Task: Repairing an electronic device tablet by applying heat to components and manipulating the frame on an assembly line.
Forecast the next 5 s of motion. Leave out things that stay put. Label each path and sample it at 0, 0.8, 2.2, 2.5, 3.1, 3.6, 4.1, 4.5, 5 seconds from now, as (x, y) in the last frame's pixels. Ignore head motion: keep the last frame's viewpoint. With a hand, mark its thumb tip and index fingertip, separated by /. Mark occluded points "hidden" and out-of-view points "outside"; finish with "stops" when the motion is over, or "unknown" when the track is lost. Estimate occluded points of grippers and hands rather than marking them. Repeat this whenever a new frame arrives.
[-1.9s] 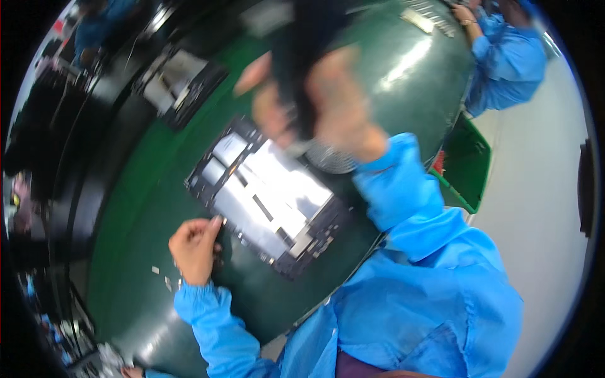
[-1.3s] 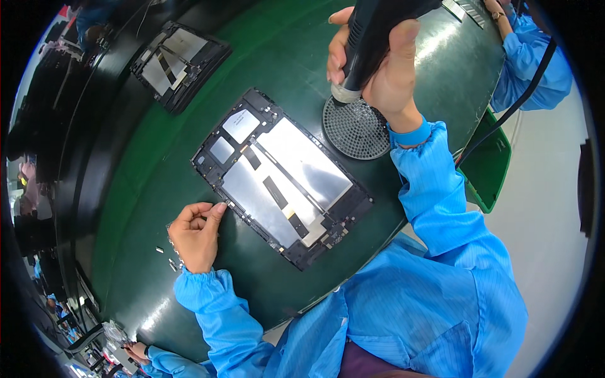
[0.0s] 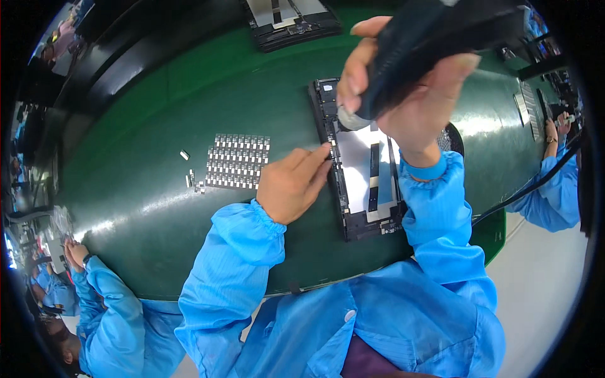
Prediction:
black electric screwdriver: (421, 52) (403, 62) (509, 154) (458, 151) (435, 145) (410, 127) (414, 105) (498, 126) (493, 131)
open tablet assembly: (359, 159) (359, 159) (368, 115) (345, 24) (300, 10) stops
open tablet assembly: (291, 21) (291, 21) (291, 21) (291, 21) (213, 34) (190, 30) (212, 40) (350, 146) (367, 151)
left hand: (322, 165)/(323, 144) (333, 167)/(331, 145) (335, 189)/(354, 178) (340, 68)/(347, 48) (209, 79)/(225, 34) (182, 52)/(181, 28) (185, 59)/(195, 20) (345, 231)/(353, 212) (213, 161)/(214, 136)
right hand: (488, 70)/(348, 25) (458, 96)/(319, 60) (543, 184)/(481, 137) (487, 169)/(394, 154) (455, 171)/(410, 159) (398, 179)/(398, 138) (397, 136)/(416, 94) (443, 136)/(461, 100) (442, 143)/(458, 107)

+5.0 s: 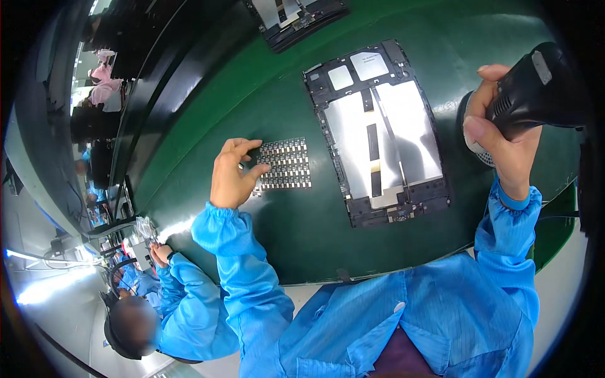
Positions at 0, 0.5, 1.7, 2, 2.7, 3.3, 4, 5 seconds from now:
black electric screwdriver: (527, 94) (530, 95) (532, 65) (524, 60) (552, 90) (530, 111) (339, 39) (457, 40)
sheet of small circuit boards: (283, 164) (293, 173) (282, 171) stops
tiny circuit board: hidden hidden (411, 155) (410, 154) (353, 156) (347, 137) (343, 131) (346, 136)
left hand: (260, 165)/(256, 144) (272, 166)/(266, 156) (401, 163)/(396, 154) (394, 160)/(392, 150) (343, 153)/(341, 145) (350, 125)/(344, 123) (351, 124)/(343, 123) (355, 121)/(343, 124)
right hand: (466, 120)/(476, 68) (463, 124)/(477, 70) (486, 55)/(502, 42) (474, 57)/(486, 37) (509, 79)/(521, 48) (468, 103)/(489, 26) (291, 109)/(285, 68) (366, 60)/outside

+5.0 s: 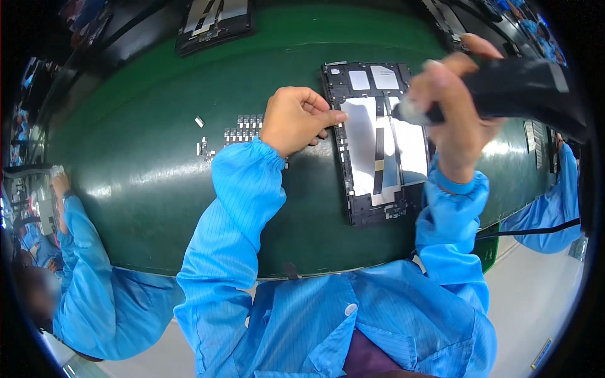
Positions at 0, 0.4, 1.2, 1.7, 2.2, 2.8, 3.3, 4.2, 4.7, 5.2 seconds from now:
black electric screwdriver: (496, 92) (533, 139) (514, 116) (521, 117) (459, 44) (411, 31) (397, 36) (520, 148) (514, 150) (490, 148)
open tablet assembly: (378, 142) (378, 142) (378, 142) (378, 142) (378, 142) (378, 142) (378, 142) (372, 136) (276, 30) (207, 20)
left hand: (343, 115)/(326, 115) (331, 119)/(315, 116) (308, 117)/(307, 113) (309, 116)/(307, 115) (328, 119)/(321, 121) (328, 118)/(322, 121) (327, 118)/(321, 121) (380, 220)/(390, 200) (293, 70)/(289, 43) (369, 38)/(370, 29)
right hand: (434, 70)/(455, 27) (504, 116)/(515, 111) (475, 98)/(486, 96) (480, 97)/(492, 95) (367, 47)/(390, 13) (328, 53)/(346, 29) (310, 64)/(328, 41) (486, 124)/(502, 112) (464, 145)/(482, 119) (439, 156)/(458, 118)

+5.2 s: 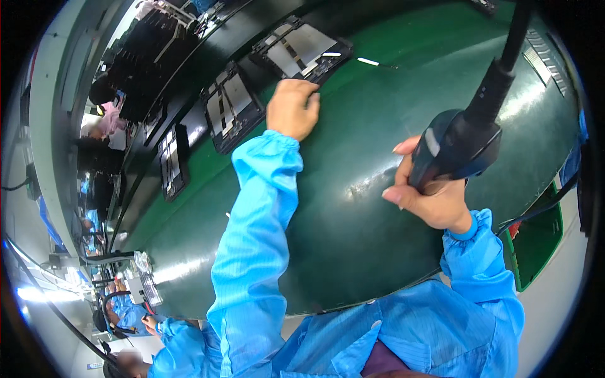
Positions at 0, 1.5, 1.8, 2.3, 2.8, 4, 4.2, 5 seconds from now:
black electric screwdriver: (454, 148) (458, 137) (466, 131) (450, 134) (458, 135) (445, 142) (467, 134) (476, 83)
open tablet assembly: (301, 52) (328, 125) (352, 191) (352, 189) (353, 188) (359, 187) stops
tiny circuit board: hidden hidden hidden hidden hidden (241, 202) (254, 198) (318, 179)
left hand: (316, 96)/(314, 86) (324, 185)/(324, 146) (355, 265)/(352, 237) (342, 242)/(322, 216) (316, 190)/(301, 159) (244, 205)/(235, 195) (297, 193)/(294, 185) (324, 184)/(323, 179)
right hand: (387, 195)/(397, 142) (400, 180)/(406, 147) (409, 171)/(416, 129) (404, 161)/(413, 129) (412, 159)/(419, 129) (394, 176)/(403, 118) (403, 168)/(417, 102) (433, 90)/(443, 68)

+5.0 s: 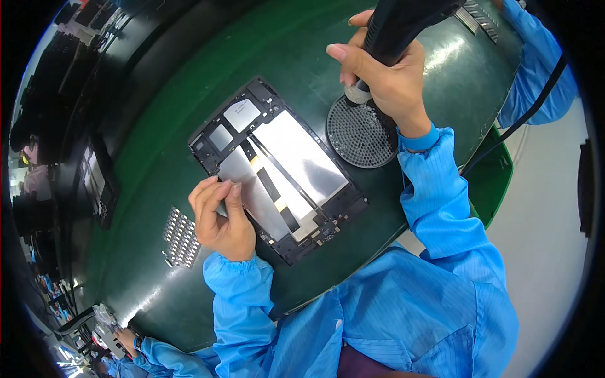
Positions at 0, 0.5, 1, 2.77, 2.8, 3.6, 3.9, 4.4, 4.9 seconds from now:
black electric screwdriver: (392, 33) (394, 36) (399, 58) (150, 156) (150, 156) (166, 169) (381, 48) (382, 35) (357, 39)
tiny circuit board: (224, 181) (207, 214) (220, 198) (218, 196) (219, 195) (217, 201) stops
left hand: (232, 186)/(228, 182) (200, 215)/(194, 210) (223, 196)/(221, 193) (229, 182)/(202, 133) (230, 181)/(202, 133) (228, 185)/(200, 137) (222, 187)/(196, 139) (219, 193)/(193, 142) (213, 197)/(191, 147)
right hand: (336, 50)/(347, 24) (335, 60)/(348, 27) (349, 71)/(355, 31) (152, 201)/(145, 167) (152, 201)/(145, 167) (152, 184)/(138, 119) (310, 66)/outside (311, 64)/(327, 33) (289, 79)/(306, 50)

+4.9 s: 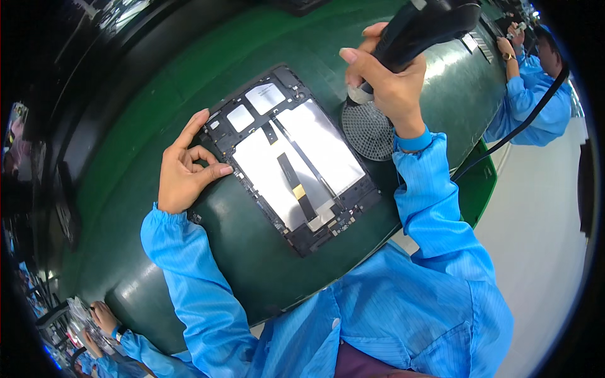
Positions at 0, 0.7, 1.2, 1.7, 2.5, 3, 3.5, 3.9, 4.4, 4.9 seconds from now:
black electric screwdriver: (411, 36) (227, 58) (209, 69) (225, 80) (420, 105) (407, 120) (360, 124) (338, 131) (335, 126) (390, 80)
open tablet assembly: (288, 161) (288, 161) (288, 161) (288, 161) (288, 166) (128, 94) (114, 92) stops
open tablet assembly: (237, 0) (237, 0) (237, 0) (237, 0) (237, 0) (237, 0) (237, 0) outside (265, 34) (276, 171)
left hand: (228, 169)/(210, 113) (244, 158)/(228, 110) (243, 156)/(227, 110) (243, 151)/(226, 105) (340, 243)/(345, 219) (151, 131)/(143, 115) (232, 96)/(218, 76) (239, 50)/(218, 14) (233, 130)/(230, 89) (319, 266)/(300, 231)
right hand: (348, 54)/(365, 35) (180, 145)/(176, 99) (174, 146)/(171, 106) (188, 155)/(173, 123) (372, 104)/(392, 54) (327, 157)/(343, 110) (311, 162)/(320, 123) (320, 167)/(325, 135) (321, 152)/(328, 114) (327, 119)/(338, 77)

